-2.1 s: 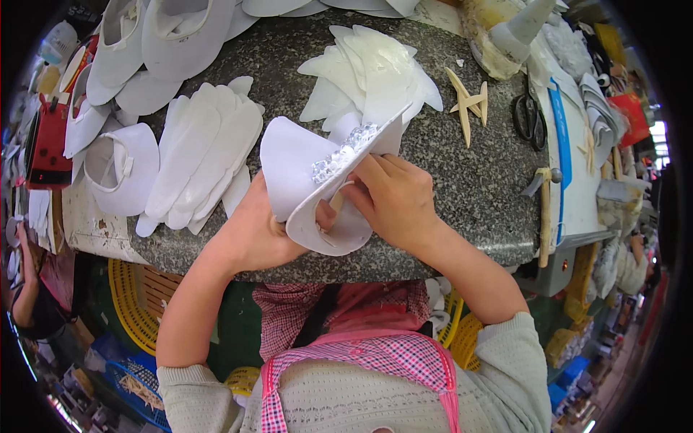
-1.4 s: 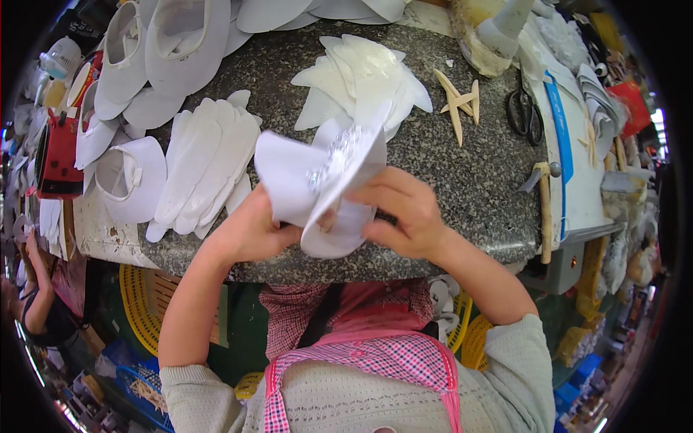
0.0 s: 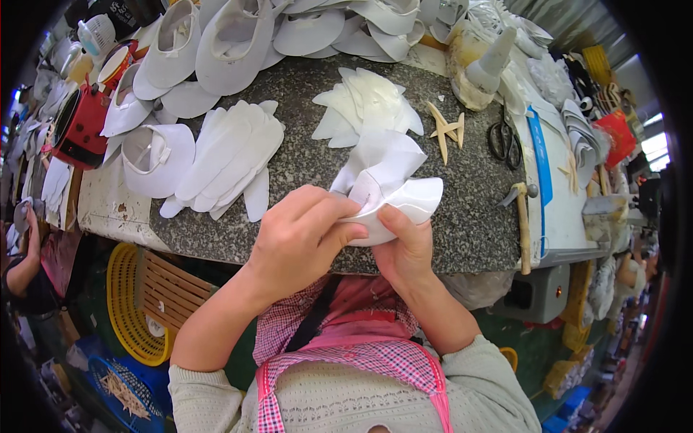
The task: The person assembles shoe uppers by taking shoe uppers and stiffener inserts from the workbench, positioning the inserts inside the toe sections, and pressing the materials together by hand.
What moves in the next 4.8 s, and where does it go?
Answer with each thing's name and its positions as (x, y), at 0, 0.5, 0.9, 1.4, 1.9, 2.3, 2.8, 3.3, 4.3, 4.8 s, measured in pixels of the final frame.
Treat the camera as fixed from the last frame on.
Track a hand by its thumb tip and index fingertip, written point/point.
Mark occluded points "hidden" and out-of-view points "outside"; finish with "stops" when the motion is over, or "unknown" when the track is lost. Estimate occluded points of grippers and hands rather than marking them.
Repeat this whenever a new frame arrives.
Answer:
white shoe upper with rhinestone bow: (384, 193) (385, 199) (388, 199) (391, 214) (384, 225) (387, 206) (379, 205) (392, 204) (377, 237) (381, 224)
left hand: (360, 237)/(353, 210) (342, 239)/(338, 226) (345, 251)/(348, 235) (339, 253)/(344, 242) (346, 265)/(339, 254) (336, 236)/(333, 228) (367, 250)/(360, 236) (381, 245)/(376, 230) (376, 261)/(367, 242) (365, 252)/(363, 246)
right hand: (386, 211)/(388, 175) (378, 210)/(387, 185) (372, 223)/(388, 197) (373, 240)/(380, 222) (389, 241)/(393, 207) (388, 237)/(393, 199) (397, 223)/(397, 197) (403, 236)/(418, 206) (403, 226)/(384, 204) (417, 219)/(401, 191)

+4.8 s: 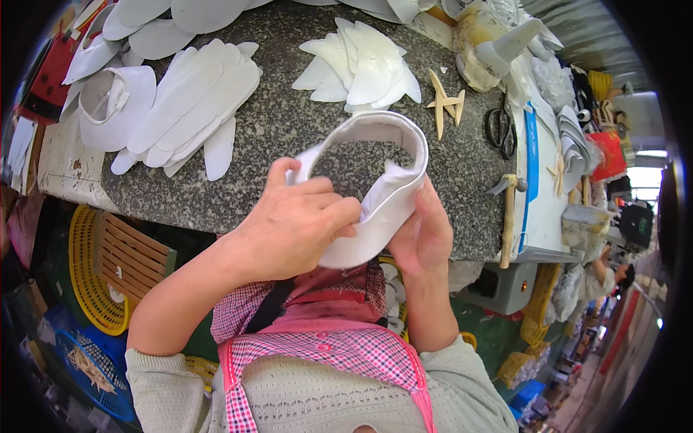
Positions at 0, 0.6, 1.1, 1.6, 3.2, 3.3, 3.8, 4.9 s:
white shoe upper with rhinestone bow: (366, 197) (352, 210) (377, 190) (368, 245) (341, 152) (343, 151) (352, 150) (326, 138)
left hand: (343, 228)/(342, 220) (369, 180)/(371, 178) (373, 201)/(370, 176) (358, 261)/(355, 244) (302, 200)/(318, 174) (310, 204)/(328, 173) (317, 200)/(322, 186) (262, 193)/(288, 172)
right hand: (411, 197)/(393, 162) (397, 202)/(390, 170) (405, 214)/(394, 166) (396, 274)/(416, 216) (361, 222)/(357, 198) (362, 223)/(361, 190) (360, 209)/(364, 173) (379, 163)/(377, 155)

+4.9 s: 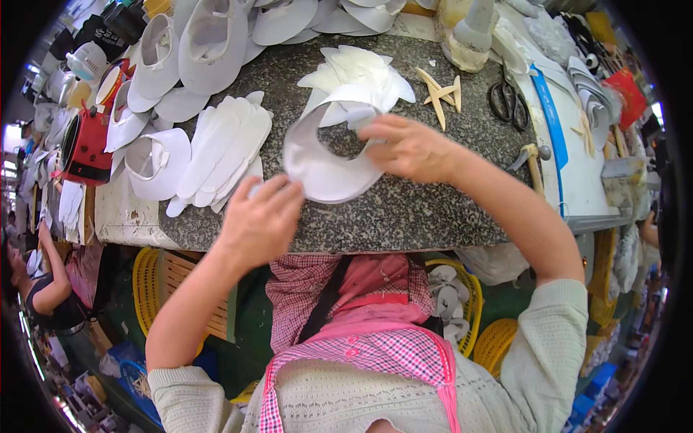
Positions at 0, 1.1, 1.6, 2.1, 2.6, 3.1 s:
white shoe upper with rhinestone bow: (334, 157) (335, 149) (317, 152) (342, 164) (336, 165) (332, 165)
left hand: (289, 215)/(306, 193) (327, 190)/(331, 178) (303, 160)/(301, 159) (338, 186)/(337, 180) (334, 211)/(330, 185) (317, 215)/(326, 193)
right hand: (387, 167)/(383, 160) (365, 228)/(359, 195) (354, 227)/(349, 193) (359, 246)/(351, 212) (357, 243)/(350, 201) (357, 218)/(346, 196)

